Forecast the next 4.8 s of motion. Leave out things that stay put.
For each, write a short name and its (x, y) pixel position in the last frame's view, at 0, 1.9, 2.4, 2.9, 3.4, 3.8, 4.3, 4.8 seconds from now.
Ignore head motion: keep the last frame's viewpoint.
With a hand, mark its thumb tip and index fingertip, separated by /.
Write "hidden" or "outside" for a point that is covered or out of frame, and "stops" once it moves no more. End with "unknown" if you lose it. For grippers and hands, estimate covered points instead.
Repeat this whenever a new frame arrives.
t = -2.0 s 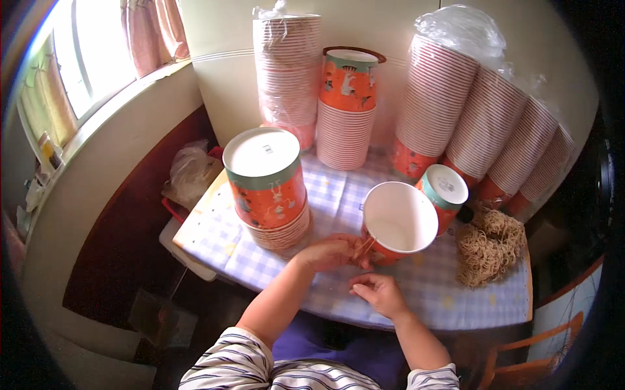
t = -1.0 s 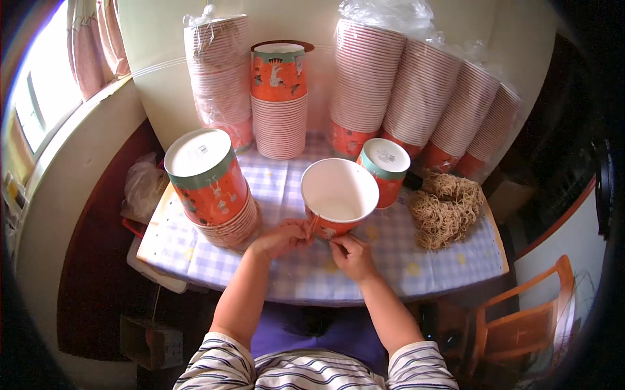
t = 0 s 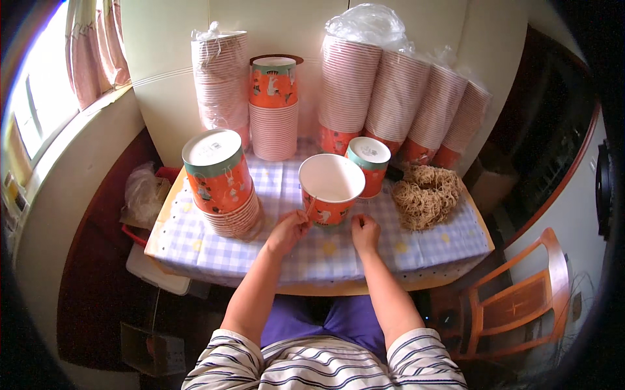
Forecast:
left hand: (303, 216)/(304, 217) (309, 227)/(310, 222) stops
right hand: (356, 216)/(356, 219) (320, 226)/(322, 222) (317, 233)/(318, 229) (316, 229)/(318, 227) (317, 221)/(319, 217) (313, 218)/(315, 214) (315, 220)/(314, 217) (313, 221)/(310, 219)

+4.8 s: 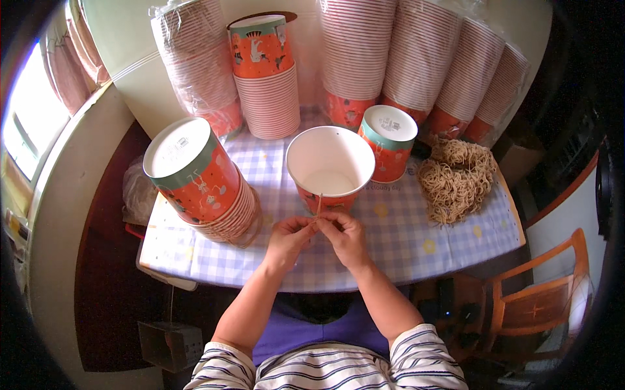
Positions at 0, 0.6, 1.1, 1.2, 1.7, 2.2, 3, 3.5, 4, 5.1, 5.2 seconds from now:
left hand: (314, 222)/(316, 224) (316, 225)/(317, 223) (311, 226)/(313, 224) (313, 226)/(314, 224) (315, 228)/(312, 220) (317, 230)/(312, 223) (309, 221)/(310, 216) (310, 221)/(312, 217) (310, 223)/(311, 224) (306, 219)/(309, 215) (308, 219)/(310, 211)

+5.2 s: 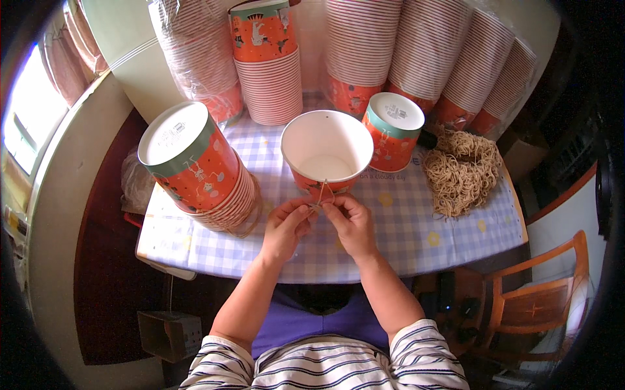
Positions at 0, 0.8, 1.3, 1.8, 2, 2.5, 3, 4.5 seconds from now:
left hand: (310, 208)/(312, 200) (316, 210)/(316, 198) (317, 209)/(318, 200) (314, 210)/(313, 206) (312, 210)/(311, 207) (315, 210)/(313, 206) (315, 210)/(311, 209) (313, 213)/(315, 212)

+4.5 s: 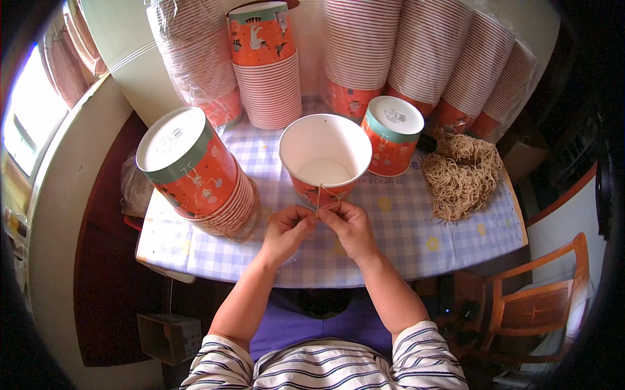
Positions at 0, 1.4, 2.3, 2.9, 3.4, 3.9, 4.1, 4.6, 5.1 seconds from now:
piece of tan twine: (318, 208) (321, 210) (329, 203) (323, 205) (323, 206) (326, 209) (327, 210) (328, 209) (329, 201)
left hand: (312, 218)/(314, 217) (312, 229)/(313, 227) (325, 212)/(329, 204) (321, 215)/(323, 214) (322, 214)/(325, 213) (325, 220)/(328, 217) stops
right hand: (322, 211)/(319, 212) (317, 218)/(315, 216) (330, 202)/(326, 199) (326, 206)/(324, 203) (326, 202)/(328, 200) (328, 192)/(329, 194) (329, 188)/(330, 192) (329, 183)/(330, 187) (339, 188)/(347, 186)

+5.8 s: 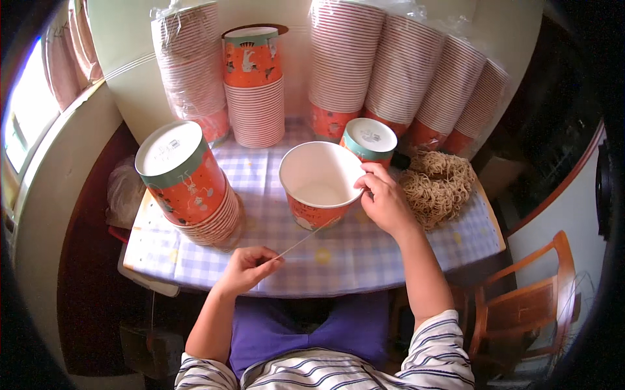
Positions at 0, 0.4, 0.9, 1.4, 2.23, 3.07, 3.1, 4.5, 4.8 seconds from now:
orange paper bucket with white inside: (321, 184) (321, 183) (321, 183) (314, 175) (317, 169) (316, 170) (316, 170) (316, 174) (324, 173)
piece of tan twine: (304, 239) (333, 233) (351, 200) (351, 196) (350, 194) (349, 198) (350, 198) (347, 209) (357, 219)
left hand: (277, 261)/(280, 261) (290, 275)/(292, 274) (326, 208)/(319, 195) (351, 190)/(340, 191) (350, 188)/(340, 186) (349, 192)/(356, 172) (349, 192)/(356, 172) (313, 218)/(317, 206) (329, 270)/(328, 251)
right hand: (363, 190)/(359, 181) (354, 221)/(354, 219) (352, 200)/(352, 193) (357, 194)/(349, 191) (346, 194)/(347, 197) (345, 194)/(344, 199) (345, 194)/(344, 199) (345, 215)/(338, 216) (359, 228)/(345, 237)

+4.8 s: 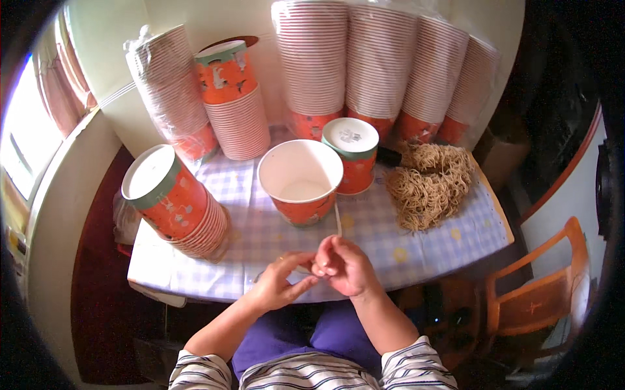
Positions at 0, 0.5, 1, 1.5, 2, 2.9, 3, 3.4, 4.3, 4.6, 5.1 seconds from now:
piece of tan twine: (338, 226) (373, 198) (309, 253) (305, 252) (301, 250) (300, 249) (300, 249) (299, 252) (303, 250) stops
left hand: (314, 279)/(313, 260) (260, 246)/(268, 244) (292, 266)/(290, 256) (299, 253)/(297, 252) (295, 252)/(296, 251) (296, 254)/(297, 251) (296, 255)/(297, 250) (294, 254)/(296, 252) (271, 229)/(265, 208) (273, 317)/(266, 284) (304, 335)/(313, 326)
right hand: (341, 236)/(326, 246) (389, 198)/(377, 203) (331, 249)/(333, 237) (311, 259)/(311, 251) (305, 252)/(307, 248) (305, 251)/(304, 246) (305, 251)/(304, 246) (305, 252)/(303, 249) (304, 250)/(305, 247) stops

